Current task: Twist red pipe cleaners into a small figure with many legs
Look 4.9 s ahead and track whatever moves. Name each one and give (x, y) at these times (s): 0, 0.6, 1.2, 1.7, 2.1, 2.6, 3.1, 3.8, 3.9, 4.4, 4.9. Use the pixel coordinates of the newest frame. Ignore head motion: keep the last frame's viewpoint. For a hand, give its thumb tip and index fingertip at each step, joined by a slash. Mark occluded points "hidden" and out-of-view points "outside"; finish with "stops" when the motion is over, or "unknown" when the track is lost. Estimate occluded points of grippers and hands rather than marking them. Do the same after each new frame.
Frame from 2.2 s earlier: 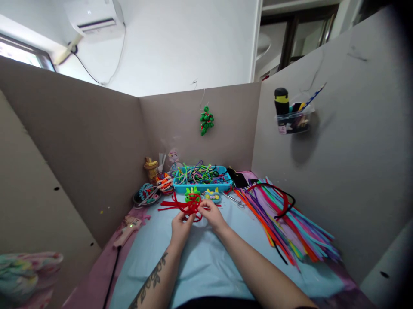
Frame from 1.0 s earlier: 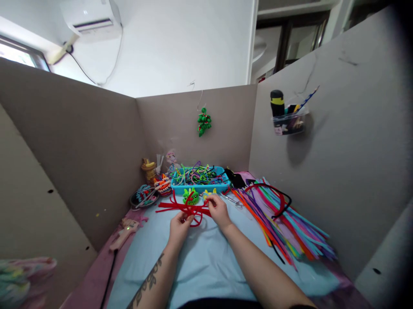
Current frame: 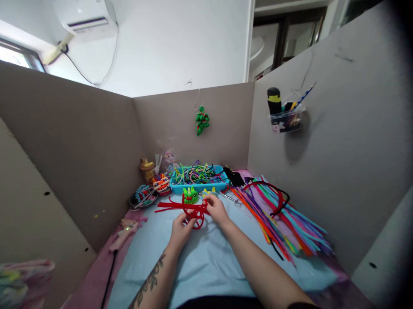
red pipe cleaner bundle: (192, 209) (192, 210) (187, 210) (189, 209) (186, 208) (182, 207) (187, 208) stops
left hand: (195, 219)/(195, 212) (196, 219)/(196, 213) (191, 215)/(190, 209) (193, 215)/(190, 208) (187, 213)/(183, 205) (182, 210)/(179, 207) (189, 212)/(187, 208) (192, 216)/(191, 209) (192, 216)/(192, 209) (192, 217)/(194, 213) (189, 213)/(188, 210)
right hand: (205, 203)/(204, 202) (202, 206)/(203, 204) (194, 216)/(197, 213) (197, 210)/(198, 203) (193, 217)/(197, 206) (196, 219)/(192, 219) (199, 209)/(197, 209) (197, 212)/(194, 211) (196, 213)/(194, 212) (195, 214)/(195, 216) (198, 219)/(192, 213)

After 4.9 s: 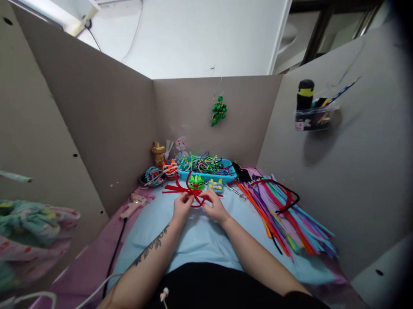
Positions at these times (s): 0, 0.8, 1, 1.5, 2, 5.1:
right hand: (204, 204)/(198, 197) (205, 198)/(205, 190) (201, 200)/(198, 192) (204, 193)/(207, 198) (202, 195)/(203, 196) unknown

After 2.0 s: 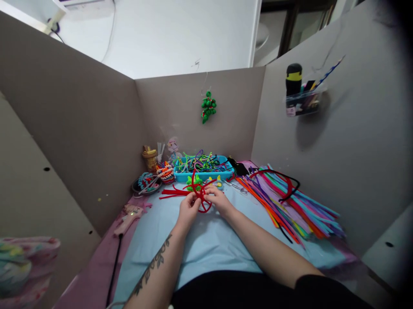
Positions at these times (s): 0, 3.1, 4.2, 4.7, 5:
left hand: (202, 199)/(202, 195) (201, 199)/(199, 193) (201, 199)/(198, 193) (194, 195)/(193, 191) (197, 197)/(197, 193)

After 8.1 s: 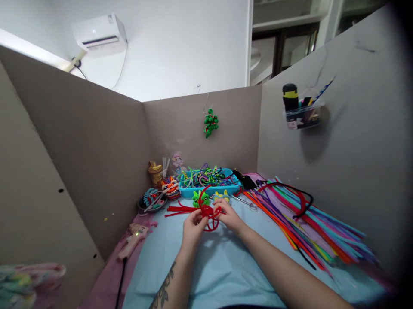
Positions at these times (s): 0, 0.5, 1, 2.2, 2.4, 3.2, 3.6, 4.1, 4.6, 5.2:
left hand: (209, 218)/(206, 211) (207, 216)/(204, 209) (205, 214)/(202, 209) (200, 212)/(195, 211) (205, 215)/(200, 211) stops
right hand: (213, 214)/(215, 215) (212, 226)/(206, 205) (208, 217)/(210, 212) (212, 212)/(210, 210) (213, 212)/(209, 210) (215, 212)/(210, 210) (212, 213)/(210, 215) (213, 213)/(212, 214) (214, 214)/(211, 214) (213, 216)/(207, 211)

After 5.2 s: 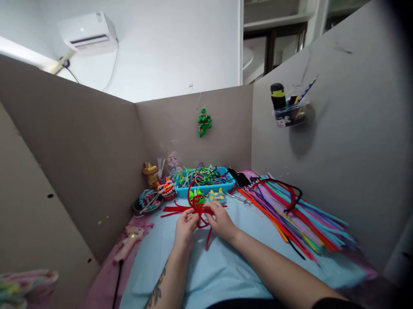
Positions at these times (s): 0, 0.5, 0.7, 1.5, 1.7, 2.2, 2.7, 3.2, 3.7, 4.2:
right hand: (208, 214)/(202, 210) (210, 209)/(208, 210) (208, 210)/(206, 211) (207, 212)/(204, 211) (206, 212)/(204, 213) (205, 214)/(205, 217) (208, 218)/(199, 214) (204, 214)/(206, 218) (204, 214)/(203, 212) (204, 212)/(208, 217)

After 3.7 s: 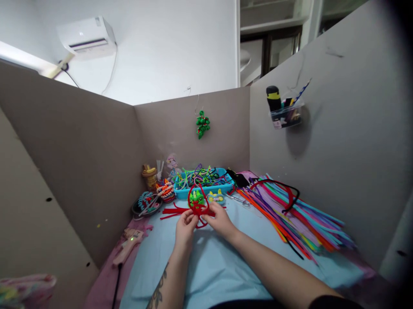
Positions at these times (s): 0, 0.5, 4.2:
left hand: (198, 216)/(194, 212) (203, 218)/(198, 213) (200, 217)/(201, 219)

